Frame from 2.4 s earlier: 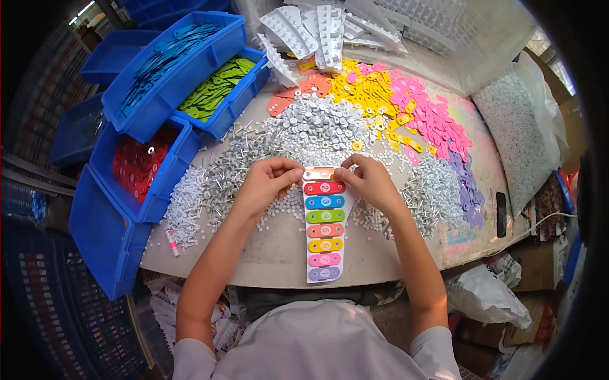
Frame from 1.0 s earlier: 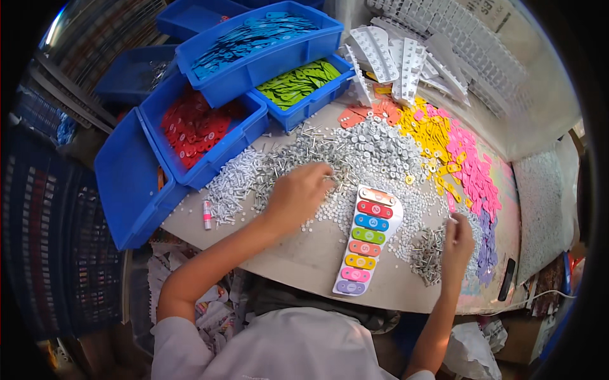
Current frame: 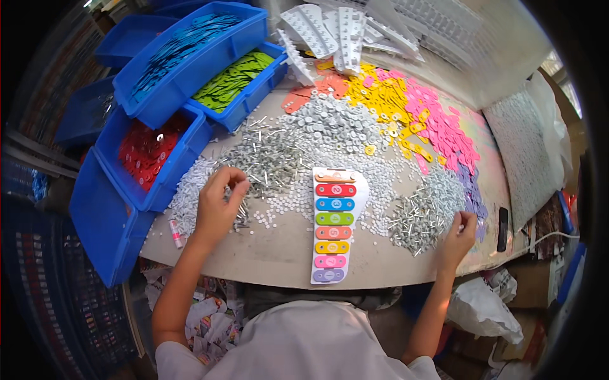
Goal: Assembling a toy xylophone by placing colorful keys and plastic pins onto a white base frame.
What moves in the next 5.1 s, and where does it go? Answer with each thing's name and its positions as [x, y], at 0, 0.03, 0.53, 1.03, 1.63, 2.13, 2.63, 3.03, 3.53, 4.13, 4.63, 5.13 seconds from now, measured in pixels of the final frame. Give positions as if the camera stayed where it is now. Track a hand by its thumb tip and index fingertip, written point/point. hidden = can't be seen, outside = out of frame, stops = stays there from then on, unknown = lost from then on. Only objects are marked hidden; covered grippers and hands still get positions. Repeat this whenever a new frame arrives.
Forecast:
white plastic pin: [247, 181] [256, 184] [324, 185] [324, 186] stops
white plastic pin: [461, 214] [459, 210] [355, 185] [351, 185] [351, 190] stops
white plastic pin: hidden hidden hidden hidden hidden hidden hidden hidden [304, 212] [321, 201] [322, 204] [325, 204]
white plastic pin: hidden hidden hidden hidden hidden hidden hidden hidden [449, 211] [352, 199] stops
left hand: [244, 183]/[240, 178] [252, 186]/[248, 181] [320, 186]/[322, 184] [322, 187]/[321, 186] [335, 185]/[320, 183] [319, 189]/[308, 175] [214, 149]/[222, 139] [220, 148]/[221, 147] [297, 217]/[299, 213] [317, 202]/[320, 201] [325, 200]/[318, 188] [330, 201]/[321, 180]
right hand: [458, 216]/[458, 217] [457, 214]/[457, 214] [360, 187]/[362, 184] [355, 190]/[359, 187] [351, 190]/[362, 179] [371, 190]/[383, 185] [451, 230]/[455, 222] [452, 226]/[454, 224] [448, 217]/[449, 208] [355, 204]/[358, 200] [350, 209]/[358, 199] [346, 202]/[358, 179]

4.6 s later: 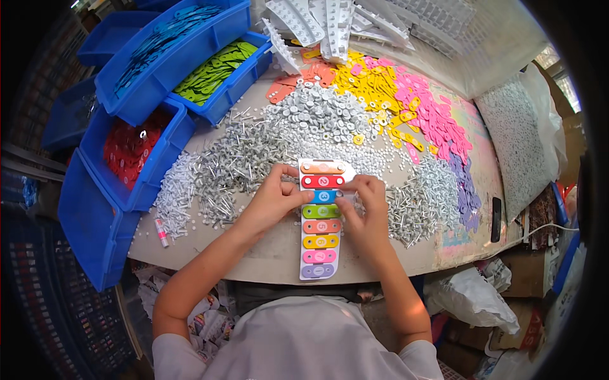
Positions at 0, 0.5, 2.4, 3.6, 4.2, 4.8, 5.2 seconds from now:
white plastic pin: hidden hidden [185, 191] [307, 209] stops
white plastic pin: hidden hidden [431, 217] [341, 208] [341, 211] stops
left hand: [312, 193]/[305, 180] [318, 193]/[308, 172] [188, 191]/[185, 191] [300, 214]/[303, 211] [309, 210]/[295, 189] [306, 210]/[303, 198] [279, 228]/[279, 215]
right hand: [339, 201]/[347, 191] [335, 194]/[347, 170] [431, 222]/[436, 215] [342, 210]/[346, 207] [340, 209]/[348, 213] [330, 207]/[335, 207] [419, 215]/[419, 215]

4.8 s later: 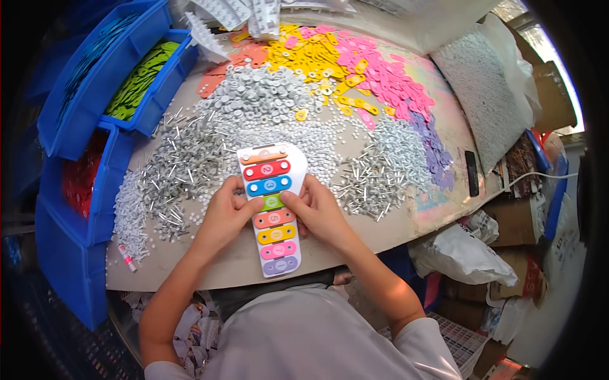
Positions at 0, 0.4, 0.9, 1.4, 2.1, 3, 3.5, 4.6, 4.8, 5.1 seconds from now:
white plastic pin: hidden hidden hidden [122, 218] [255, 221] [267, 220] [261, 220] stops
white plastic pin: hidden hidden [412, 189] [332, 211] [289, 213] stops
white plastic pin: hidden hidden hidden hidden hidden hidden hidden [252, 244] [257, 239] [264, 237]
white plastic pin: hidden hidden hidden hidden hidden hidden hidden [411, 201] [309, 239] [292, 234]
left hand: [259, 202]/[254, 189] [234, 228]/[232, 213] [148, 232]/[146, 228] [131, 220]/[128, 218] [253, 224]/[257, 219] [280, 216]/[269, 197] [158, 206]/[155, 200] [244, 245]/[244, 239] [254, 241]/[255, 237] [261, 237]/[261, 232]
right hand: [283, 194]/[289, 192] [384, 184]/[384, 183] [414, 191]/[414, 186] [338, 213]/[342, 204] [294, 213]/[298, 206] [292, 208]/[296, 221] [316, 202]/[314, 213] [404, 203]/[402, 204] [319, 233]/[320, 235] [298, 233]/[300, 235]

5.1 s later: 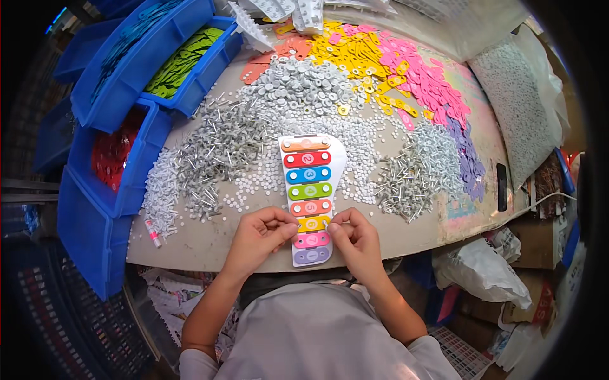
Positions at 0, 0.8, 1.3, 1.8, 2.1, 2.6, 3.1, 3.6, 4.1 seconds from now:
white plastic pin: hidden hidden hidden hidden [157, 210] [293, 246] [303, 237] stops
white plastic pin: hidden hidden hidden hidden hidden [458, 186] [351, 228] [339, 236] [327, 236]
left hand: [294, 225]/[294, 221] [313, 222]/[300, 196] [219, 203]/[215, 195] [168, 213]/[166, 210] [159, 214]/[159, 213] [285, 249]/[288, 242] [299, 243]/[302, 239] [303, 240]/[288, 216] [306, 241]/[296, 215]
right hand: [331, 226]/[332, 228] [327, 219]/[331, 217] [350, 210]/[349, 209] [448, 189]/[459, 172] [448, 190]/[452, 179] [456, 192]/[458, 187] [370, 236]/[357, 225] [346, 238]/[344, 234] [331, 241]/[332, 238]

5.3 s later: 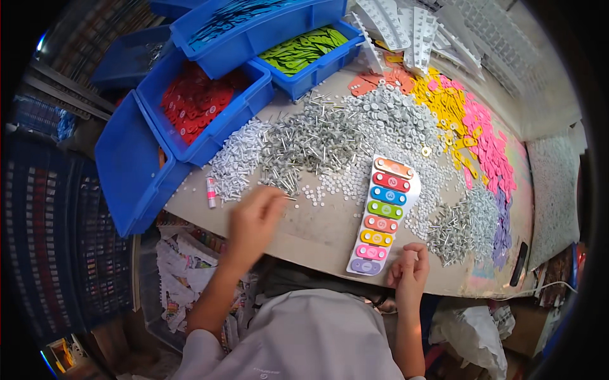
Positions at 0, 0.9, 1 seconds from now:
left hand: [281, 203]/[281, 199] [230, 202]/[226, 200] [230, 202]/[227, 200]
right hand: [403, 250]/[400, 254] [481, 257]/[484, 257] [481, 258]/[484, 257]

